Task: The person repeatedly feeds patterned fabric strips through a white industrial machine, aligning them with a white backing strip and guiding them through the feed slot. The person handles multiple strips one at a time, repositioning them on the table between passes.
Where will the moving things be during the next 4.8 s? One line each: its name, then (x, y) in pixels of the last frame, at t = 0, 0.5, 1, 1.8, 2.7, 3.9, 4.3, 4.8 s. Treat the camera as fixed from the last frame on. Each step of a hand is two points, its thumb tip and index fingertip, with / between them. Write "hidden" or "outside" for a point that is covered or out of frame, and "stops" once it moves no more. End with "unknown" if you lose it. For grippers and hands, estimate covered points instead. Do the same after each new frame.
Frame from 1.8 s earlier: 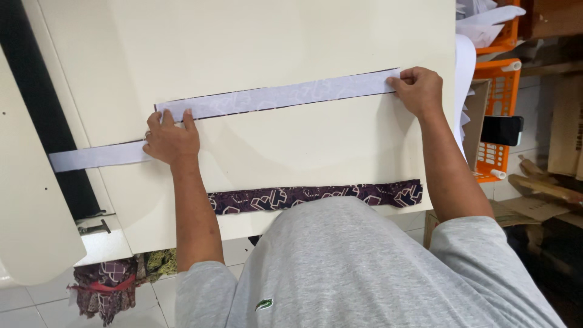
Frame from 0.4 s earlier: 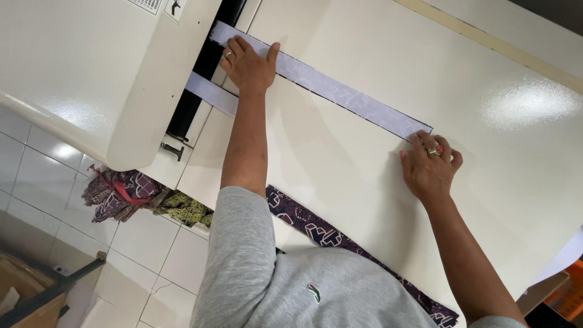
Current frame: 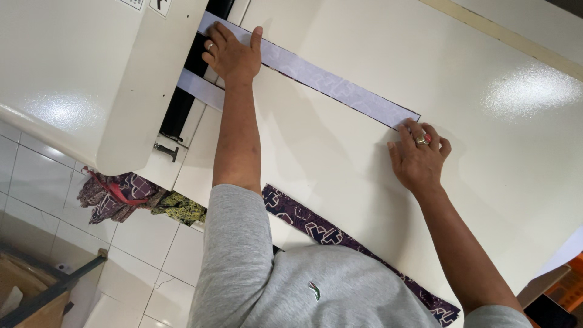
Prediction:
purple patterned fabric strip: (342, 240) (342, 240) (325, 198) (386, 179) (399, 186) stops
white backing strip: hidden hidden hidden hidden (517, 307) (457, 264) (384, 230) (390, 178)
left hand: (259, 31)/(216, 25) (344, 140)/(323, 115) (395, 246)/(393, 219) (312, 139)/(306, 128) (310, 203)/(294, 189) (424, 284)/(423, 245) (299, 200)/(293, 191) (295, 131)/(287, 125)
right hand: (393, 145)/(403, 128) (398, 243)/(408, 234) (407, 251)/(405, 245) (482, 229)/(497, 226) (500, 310)/(504, 304) (464, 294)/(466, 280) (471, 268)/(468, 263) (482, 224)/(483, 227)

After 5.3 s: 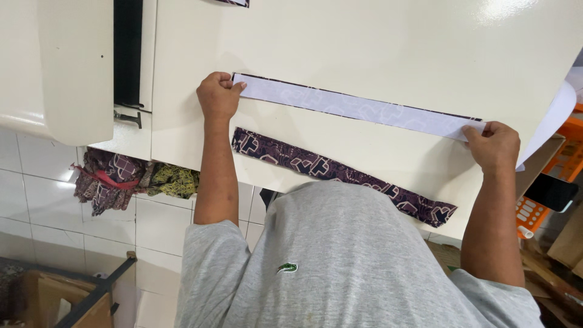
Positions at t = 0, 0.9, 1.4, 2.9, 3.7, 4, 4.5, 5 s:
purple patterned fabric strip: (357, 97) (356, 90) (282, 61) (236, 39) stops
white backing strip: (357, 108) (355, 101) (282, 73) (210, 47) stops
purple patterned fabric strip: (342, 173) (342, 173) (342, 173) (342, 173) (342, 173) (344, 176) (352, 164) (337, 126)
left hand: (243, 84)/(229, 80) (280, 91)/(244, 77) (233, 58)/(179, 44) (234, 71)/(199, 58) (346, 187)/(342, 180) (348, 178)/(346, 158) (271, 148)/(265, 144) (236, 94)/(228, 83)
right hand: (467, 129)/(474, 134) (455, 142)/(460, 131) (393, 130)/(400, 111) (359, 135)/(366, 127) (382, 182)/(380, 179) (368, 186)/(369, 177) (440, 189)/(438, 185) (476, 147)/(487, 144)

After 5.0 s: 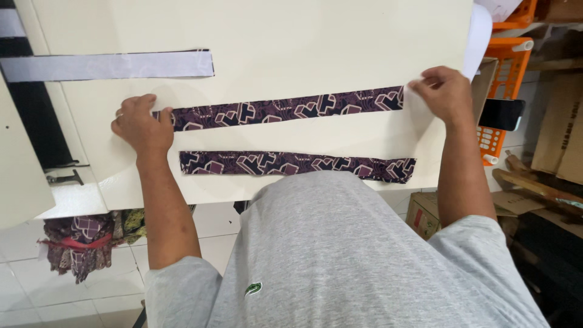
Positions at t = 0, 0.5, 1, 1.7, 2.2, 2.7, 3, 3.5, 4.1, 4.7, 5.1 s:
purple patterned fabric strip: (281, 110) (281, 103) (281, 103) (281, 103) (281, 103) (281, 103) (281, 103) (272, 118) (209, 116) (159, 127) (147, 127)
white backing strip: hidden (471, 96) (453, 38) (273, 131) (270, 112) (267, 112) (267, 112) (249, 112) (184, 111) (124, 125) (118, 123)
left hand: (170, 111)/(157, 102) (190, 122)/(175, 113) (299, 143)/(278, 104) (174, 147)/(164, 144) (175, 116)/(158, 117) (174, 119)/(159, 119) (176, 120)/(159, 119) (210, 113)/(169, 115) (156, 99)/(100, 105) (112, 100)/(59, 113) (96, 91)/(50, 107)
right hand: (417, 87)/(427, 80) (470, 83)/(477, 82) (458, 81)/(454, 76) (388, 114)/(395, 114) (397, 93)/(401, 97) (400, 91)/(402, 94) (401, 89)/(403, 92) (389, 93)/(390, 90) (328, 119)/(326, 100) (297, 121)/(292, 101) (292, 124)/(286, 104)

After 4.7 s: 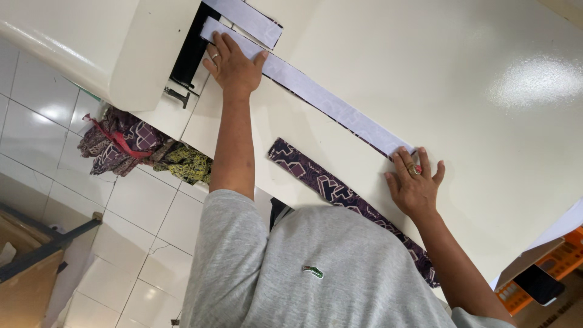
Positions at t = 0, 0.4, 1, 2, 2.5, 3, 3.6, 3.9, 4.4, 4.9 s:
purple patterned fabric strip: (308, 105) (305, 100) (310, 95) (341, 85) stops
white backing strip: (308, 91) (307, 86) (318, 83) (342, 75) stops
purple patterned fabric strip: (351, 200) (351, 200) (351, 200) (400, 218) (448, 130) (457, 120) stops
white backing strip: hidden hidden hidden hidden hidden hidden (560, 252) (576, 202) (402, 133) (426, 117)
left hand: (265, 54)/(221, 34) (263, 41)/(219, 26) (281, 58)/(237, 36) (357, 189)/(351, 181) (345, 69)/(339, 59) (358, 86)/(344, 58) (363, 117)/(352, 91) (427, 184)/(431, 162) (330, 52)/(333, 63) (333, 57)/(326, 56)
right hand: (388, 172)/(397, 155) (383, 171)/(390, 153) (385, 175)/(394, 161) (456, 246)/(450, 243) (507, 181)/(519, 178) (535, 205)/(552, 205) (581, 247)/(578, 248) (559, 226)/(555, 223) (478, 213)/(477, 210) (517, 180)/(532, 177)

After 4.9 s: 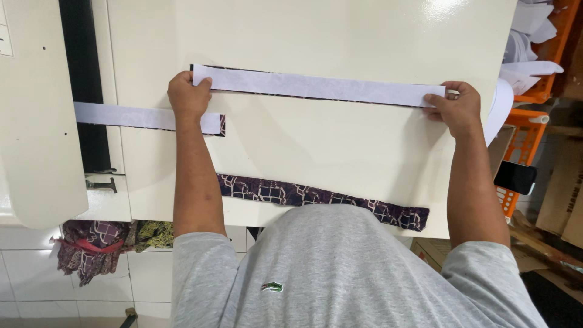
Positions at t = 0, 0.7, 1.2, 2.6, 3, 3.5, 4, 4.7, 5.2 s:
purple patterned fabric strip: (317, 98) (317, 98) (314, 99) (173, 88) (170, 89) (177, 84) stops
white backing strip: (317, 87) (317, 87) (315, 86) (173, 75) (167, 77) (178, 74) stops
purple grid-patterned fabric strip: (319, 198) (319, 198) (319, 198) (319, 198) (319, 198) (319, 198) (332, 200) (351, 199) (319, 144)
left hand: (210, 80)/(204, 82) (198, 80)/(189, 79) (210, 85)/(202, 74) (109, 54)/(64, 65) (101, 50)/(56, 65) (289, 169)/(277, 151) (346, 204)/(346, 177) (292, 191)/(285, 186) (218, 127)/(210, 126)
right hand: (430, 96)/(442, 86) (424, 96)/(443, 87) (422, 102)/(426, 98) (296, 111)/(296, 92) (291, 117)/(290, 96) (353, 206)/(355, 191) (366, 208)/(365, 198) (408, 197)/(402, 191) (403, 149)/(411, 143)

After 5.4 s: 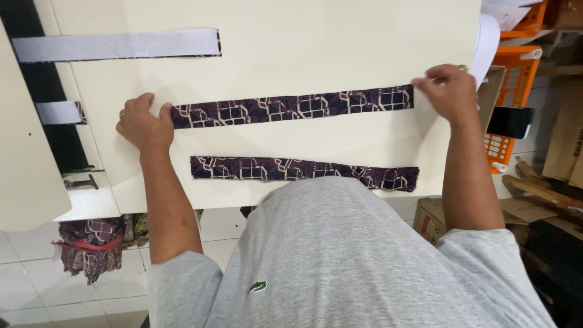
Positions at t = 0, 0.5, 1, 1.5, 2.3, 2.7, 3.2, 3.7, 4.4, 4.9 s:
purple grid-patterned fabric strip: (291, 108) (291, 108) (291, 108) (291, 108) (291, 108) (291, 108) (287, 93) (274, 93) stops
white backing strip: hidden (483, 90) (501, 67) (283, 136) (295, 105) (297, 104) (292, 104) (277, 104) stops
left hand: (169, 106)/(154, 98) (191, 116)/(179, 110) (270, 136)/(264, 119) (191, 119)/(204, 119) (186, 119)/(177, 121) (182, 119)/(172, 122) (219, 121)/(192, 115) (225, 112)/(179, 112) (223, 113)/(175, 111) (220, 110)/(175, 109)
right hand: (420, 83)/(431, 78) (484, 77)/(492, 74) (509, 63)/(502, 66) (382, 152)/(383, 147) (405, 92)/(418, 87) (404, 91)/(419, 84) (400, 103)/(396, 99) (380, 105)/(388, 88) (390, 103)/(395, 96) (389, 95)/(400, 86)

